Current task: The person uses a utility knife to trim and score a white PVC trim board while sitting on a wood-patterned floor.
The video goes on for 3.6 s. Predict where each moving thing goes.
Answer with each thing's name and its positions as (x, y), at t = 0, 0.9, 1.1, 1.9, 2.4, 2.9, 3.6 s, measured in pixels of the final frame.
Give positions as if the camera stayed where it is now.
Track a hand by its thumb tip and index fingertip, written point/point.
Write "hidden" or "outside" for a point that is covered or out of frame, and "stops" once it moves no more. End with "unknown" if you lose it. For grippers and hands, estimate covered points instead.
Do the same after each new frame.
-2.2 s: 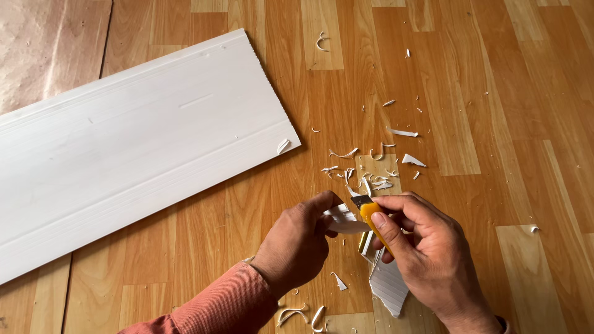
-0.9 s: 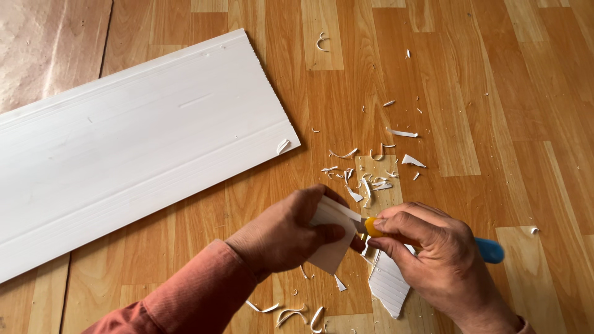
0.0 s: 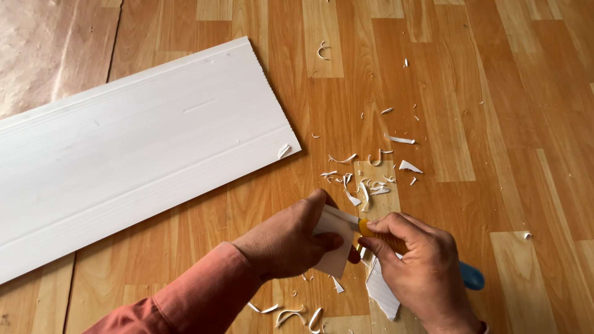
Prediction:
small white PVC piece: (335, 240) (329, 228) (332, 227) (340, 243) (344, 241) (339, 194) (351, 232)
yellow and blue utility knife: (413, 249) (436, 230) (413, 240) (378, 244) (374, 234) (430, 207) (403, 216)
left hand: (338, 241)/(330, 222) (336, 217)/(332, 211) (341, 215)/(337, 216) (342, 236)/(341, 225) (343, 221)/(348, 228) (328, 194)/(332, 196) (345, 233)/(338, 235)
right hand: (365, 237)/(374, 228) (399, 230)/(399, 219) (370, 239)/(372, 225) (350, 237)/(351, 218) (353, 225)/(358, 211) (421, 201)/(428, 187) (391, 215)/(379, 200)

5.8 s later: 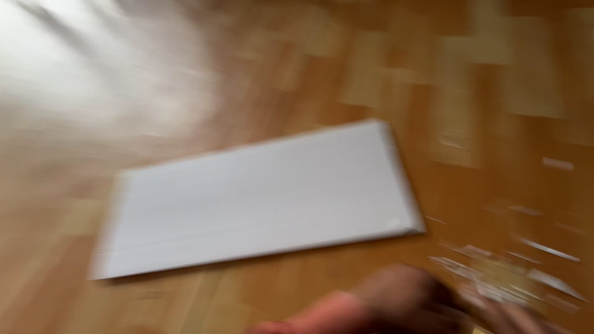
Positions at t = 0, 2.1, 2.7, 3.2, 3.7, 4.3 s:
right hand: (443, 313)/(461, 256) (435, 290)/(467, 245) outside/(495, 296) outside/(485, 306) outside/(500, 285) outside/(497, 285)

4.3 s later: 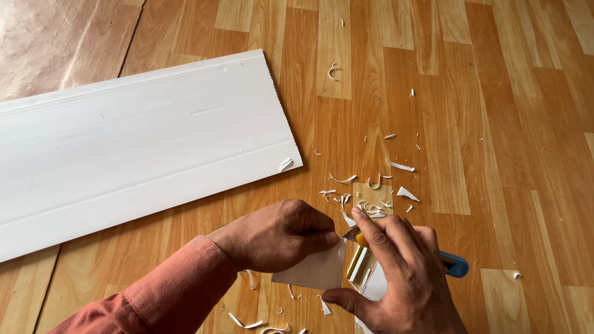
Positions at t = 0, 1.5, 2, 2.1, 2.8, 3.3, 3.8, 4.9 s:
small white PVC piece: (316, 267) (318, 250) (322, 248) (323, 248) (342, 233) (359, 244) (351, 255) (344, 216)
yellow and blue utility knife: (408, 252) (413, 250) (408, 250) (407, 250) (385, 269) (368, 284) (371, 269) (381, 270)
left hand: (336, 240)/(325, 255) (320, 233)/(307, 240) (326, 235)/(308, 242) (327, 236)/(310, 242) (335, 223)/(330, 227) (350, 234)/(350, 221) (350, 231)/(344, 238) (328, 221)/(323, 208)
right hand: (323, 302)/(358, 210) (337, 277)/(366, 204) (348, 254)/(360, 202) (348, 254)/(359, 201) (374, 246)/(367, 222) (378, 235)/(356, 217) (375, 242)/(365, 213) (377, 230)/(378, 216)

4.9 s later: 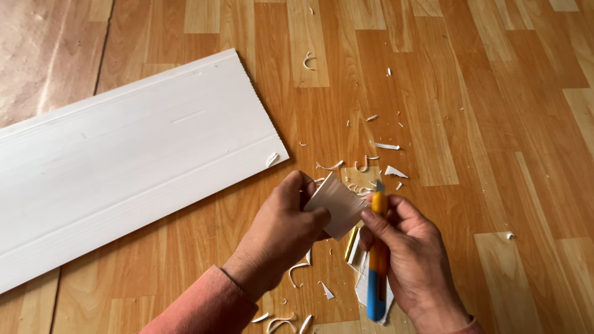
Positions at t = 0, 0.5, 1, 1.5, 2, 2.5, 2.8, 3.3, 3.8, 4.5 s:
small white PVC piece: (335, 206) (338, 233) (341, 248) (342, 249) (341, 246) (339, 247) (339, 246) (336, 245) (337, 244) (337, 234)
yellow and blue utility knife: (378, 252) (377, 249) (368, 274) (370, 276) (364, 274) (350, 205) (349, 204) (354, 213) (355, 214) (360, 254)
left hand: (320, 213)/(314, 201) (343, 226)/(342, 219) (350, 216)/(350, 238) (349, 215)/(349, 239) (347, 213)/(348, 237) (344, 213)/(346, 234) (344, 211)/(349, 233) (343, 213)/(352, 231) (345, 211)/(350, 225) (331, 206)/(333, 216)
right hand: (368, 215)/(369, 202) (366, 218)/(361, 200) (364, 227)/(355, 188) (364, 230)/(346, 194) (367, 243)/(349, 191) (361, 280)/(345, 191) (363, 276)/(345, 193) (358, 271)/(342, 199) (351, 268)/(342, 200) (335, 265)/(349, 186)

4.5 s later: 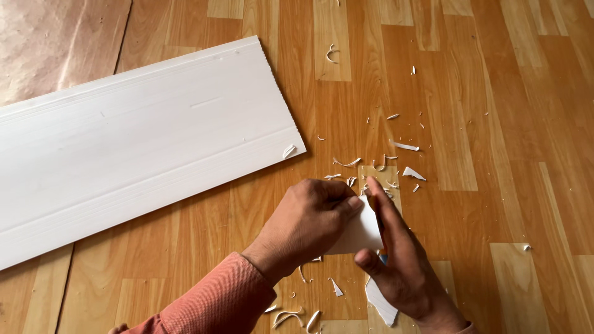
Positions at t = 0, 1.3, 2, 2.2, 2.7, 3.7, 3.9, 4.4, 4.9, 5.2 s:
small white PVC piece: (358, 230) (351, 230) (338, 223) (340, 229) (345, 231) (333, 215) (345, 225) (340, 231) stops
yellow and blue utility knife: (381, 252) (376, 224) (394, 244) (384, 229) (370, 226) (383, 228) (370, 221) (365, 219) (367, 222) (367, 225)
left hand: (355, 201)/(354, 211) (355, 199)/(360, 213) (345, 199)/(342, 203) (343, 202)/(342, 204) (350, 200)/(351, 215) (337, 184)/(333, 197) (347, 196)/(347, 202) (346, 197)/(348, 217) stops
right hand: (358, 261)/(371, 182) (358, 250)/(360, 187) (360, 241)/(371, 194) (363, 247)/(370, 191) (350, 248)/(361, 187) (357, 252)/(365, 210) (346, 261)/(359, 199) (351, 241)/(357, 198) (347, 243)/(357, 207) (345, 244)/(356, 213)

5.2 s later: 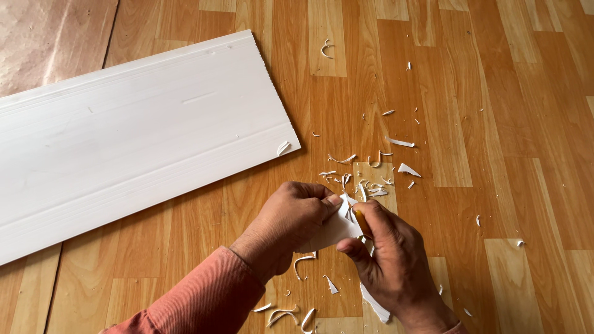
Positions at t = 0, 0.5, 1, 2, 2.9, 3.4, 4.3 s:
yellow and blue utility knife: (363, 222) (370, 233) (362, 216) (371, 225) (381, 232) (371, 235) (373, 234)
right hand: (340, 242)/(352, 210) (333, 242)/(358, 227) (334, 241)/(356, 196) (323, 247)/(362, 219) (327, 240)/(354, 203) (326, 238)/(350, 220) (325, 240)/(348, 211)

